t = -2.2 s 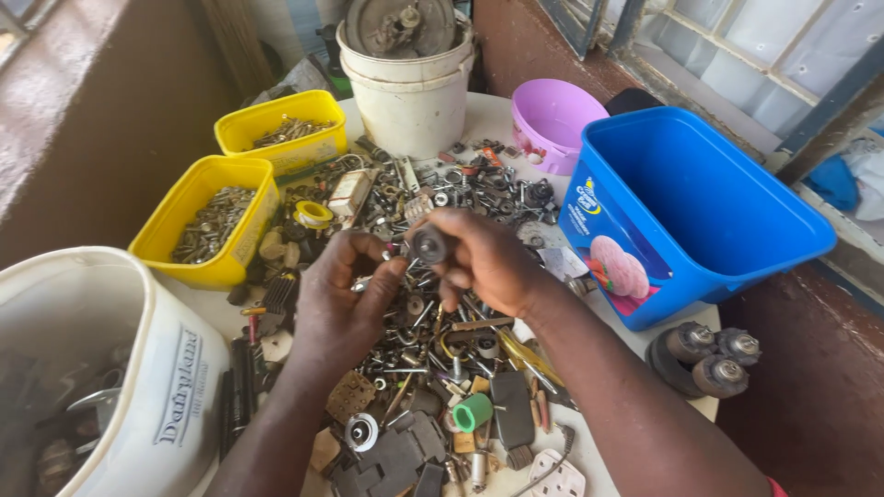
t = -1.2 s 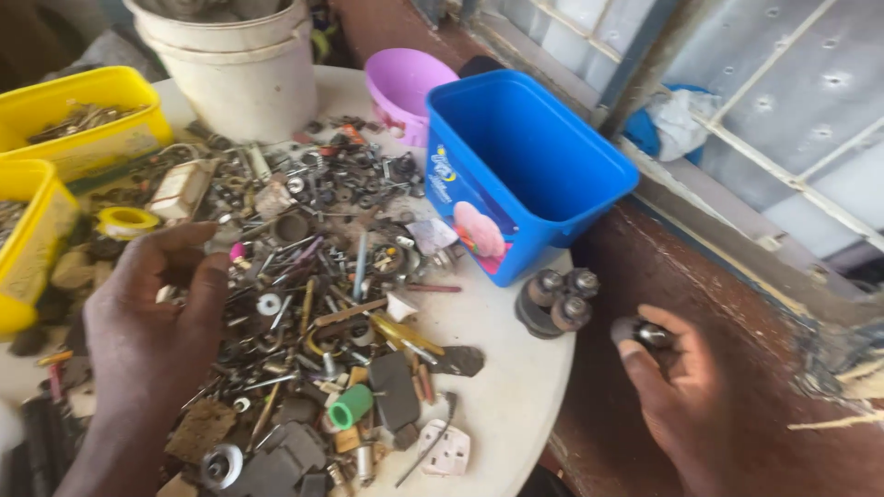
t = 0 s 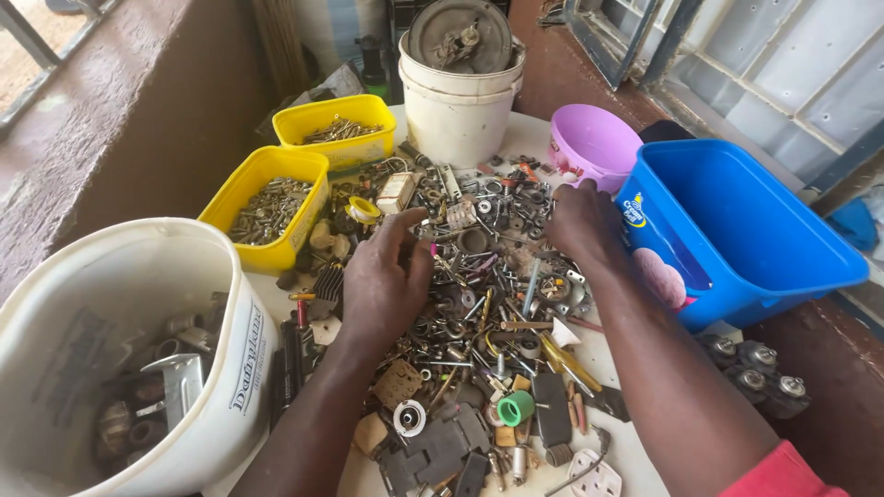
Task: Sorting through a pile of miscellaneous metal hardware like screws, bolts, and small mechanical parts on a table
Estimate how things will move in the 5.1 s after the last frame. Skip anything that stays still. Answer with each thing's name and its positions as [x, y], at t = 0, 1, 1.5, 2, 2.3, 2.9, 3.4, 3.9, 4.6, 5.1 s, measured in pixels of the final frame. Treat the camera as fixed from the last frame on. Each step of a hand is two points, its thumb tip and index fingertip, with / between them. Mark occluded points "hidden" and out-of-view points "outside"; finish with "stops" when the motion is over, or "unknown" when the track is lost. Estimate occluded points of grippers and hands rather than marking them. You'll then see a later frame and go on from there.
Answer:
small dark cylindrical motor rotor: hidden [505, 247] [493, 237] [484, 255] [485, 255] [480, 245] [489, 241] [507, 217] [477, 233] [489, 253]
left hand: [424, 243]/[427, 213] [496, 271]/[465, 223] [455, 254]/[466, 249] [474, 286]/[488, 206] [490, 287]/[470, 227] [482, 268]/[462, 258] [486, 259]/[473, 235] [484, 256]/[467, 247] [479, 257]/[467, 213] [454, 247]/[466, 235]
right hand: [553, 219]/[562, 203] [494, 269]/[491, 230] [514, 236]/[492, 211] [502, 245]/[481, 233] [487, 255]/[477, 239] [482, 245]/[477, 229] [490, 245]/[477, 219] [520, 214]/[498, 196] [488, 246]/[474, 216] [509, 248]/[484, 222]

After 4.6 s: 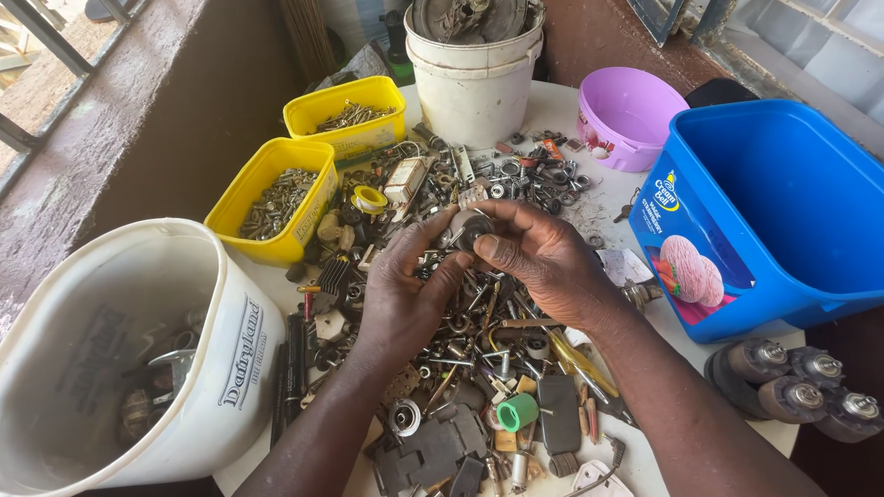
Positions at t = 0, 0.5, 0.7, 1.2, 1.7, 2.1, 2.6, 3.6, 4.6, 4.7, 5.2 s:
small dark cylindrical motor rotor: [470, 229] [486, 250] [486, 252] [489, 256] [484, 255] [507, 228] [476, 236] [649, 335] [879, 375] [877, 360] [846, 352]
left hand: [470, 256]/[456, 208] [443, 245]/[458, 232] [432, 240]/[447, 222] [483, 275]/[481, 217] [460, 256]/[464, 252] [497, 273]/[465, 221] [465, 256]/[447, 240] [438, 248]/[456, 249] [432, 254]/[454, 251] stops
right hand: [481, 243]/[470, 209] [507, 244]/[480, 215] [508, 242]/[478, 219] [497, 249]/[476, 223] [502, 242]/[477, 228] [518, 224]/[501, 198] [471, 250]/[460, 206] [643, 363]/[660, 298] outside outside/[875, 334] [877, 374]/[847, 329]

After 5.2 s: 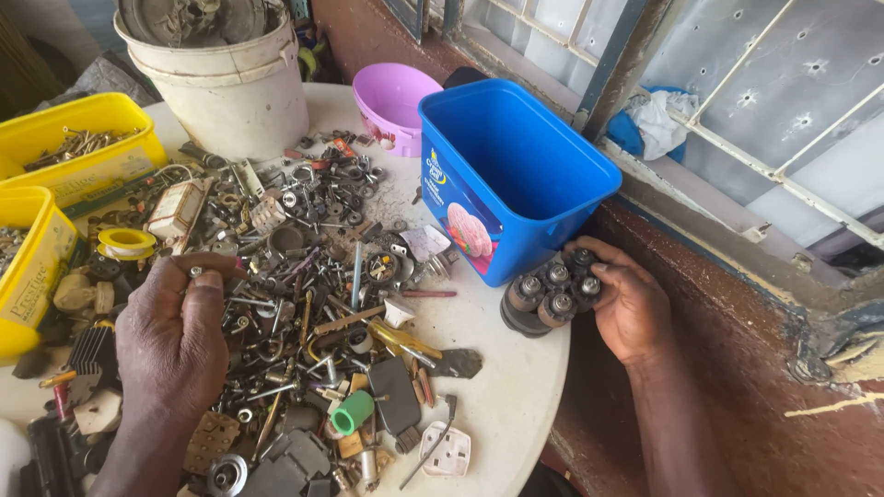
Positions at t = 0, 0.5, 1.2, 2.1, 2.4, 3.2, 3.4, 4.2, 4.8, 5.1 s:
small dark cylindrical motor rotor: [587, 291] [593, 299] [583, 275] [560, 247] stops
small dark cylindrical motor rotor: [580, 261] [582, 268] [559, 256] [535, 230] stops
small dark cylindrical motor rotor: hidden hidden hidden hidden hidden [315, 215] [290, 239] [308, 240] [290, 258] [305, 254]
cluster of rotors on a round magnet: [540, 298] [540, 301] [543, 304] [523, 271] stops
blue ice cream tub: [512, 177] [512, 177] [508, 175] [478, 151] stops
left hand: [203, 282]/[236, 269] [205, 281]/[238, 269] [209, 282]/[240, 273] [215, 276]/[234, 266] [197, 266]/[214, 266] [179, 260]/[159, 220] [285, 291]/[211, 217] [283, 286]/[266, 277] [316, 292]/[252, 232] [288, 282]/[269, 245]
right hand: [599, 270]/[578, 244] [620, 271]/[598, 247] [518, 338]/[590, 243] [538, 291]/[590, 213] [444, 248]/[434, 226] [300, 231]/[290, 194] [285, 272]/[276, 223] [315, 253]/[290, 228] [295, 279]/[288, 240] [307, 251]/[285, 236]

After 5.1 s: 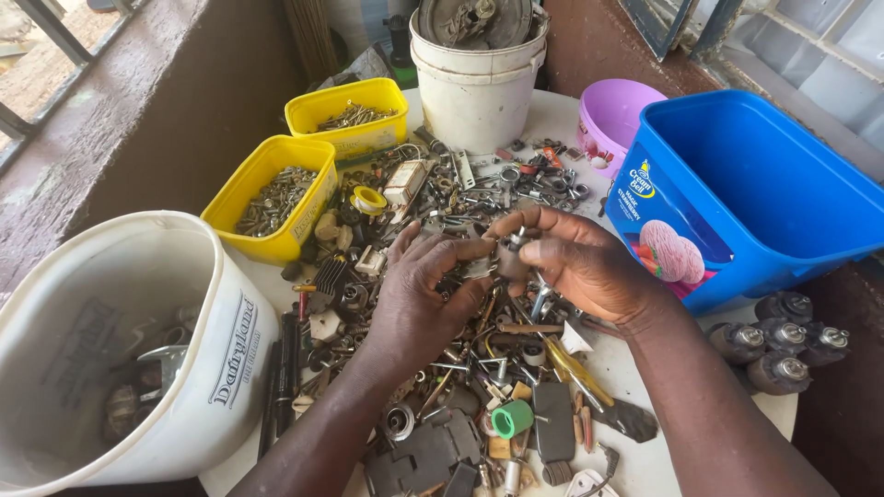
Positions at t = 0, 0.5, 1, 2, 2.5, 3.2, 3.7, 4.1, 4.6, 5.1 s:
small dark cylindrical motor rotor: [515, 257] [496, 250] [525, 226] [506, 243] [497, 248] [503, 252] [496, 254] [534, 216] [493, 240] [479, 239]
left hand: [498, 280]/[492, 241] [490, 268]/[495, 241] [466, 253]/[469, 246] [502, 275]/[480, 270] [513, 285]/[481, 217] [472, 267]/[478, 249] [482, 265]/[483, 246] [468, 263]/[469, 259] [485, 266]/[464, 261] [499, 276]/[449, 260]
right hand: [521, 256]/[501, 235] [508, 234]/[488, 224] [530, 238]/[507, 219] [513, 229]/[508, 227] [505, 237]/[488, 223] [508, 249]/[472, 226] [505, 252]/[476, 221] [545, 218]/[518, 185] [512, 236]/[488, 212] [501, 229]/[487, 213]

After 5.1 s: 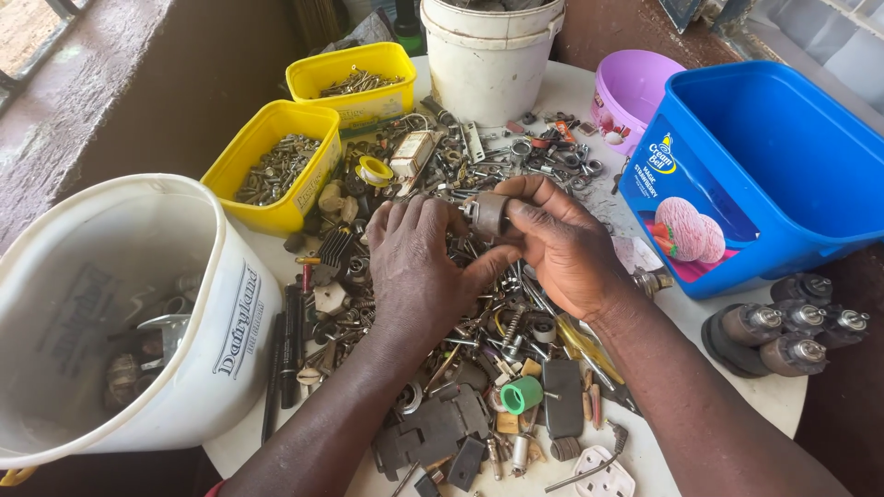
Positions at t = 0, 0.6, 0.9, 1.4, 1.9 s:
small dark cylindrical motor rotor: [490, 214] [498, 214] [544, 196] [854, 394] [867, 377]
left hand: [512, 253]/[460, 235] [459, 222]/[464, 216] [446, 218]/[452, 211] [449, 225]/[450, 220] [447, 226]/[448, 224]
right hand: [513, 204]/[499, 187] [507, 230]/[489, 195] [527, 222]/[528, 167] [822, 410]/[876, 379] [866, 391]/outside

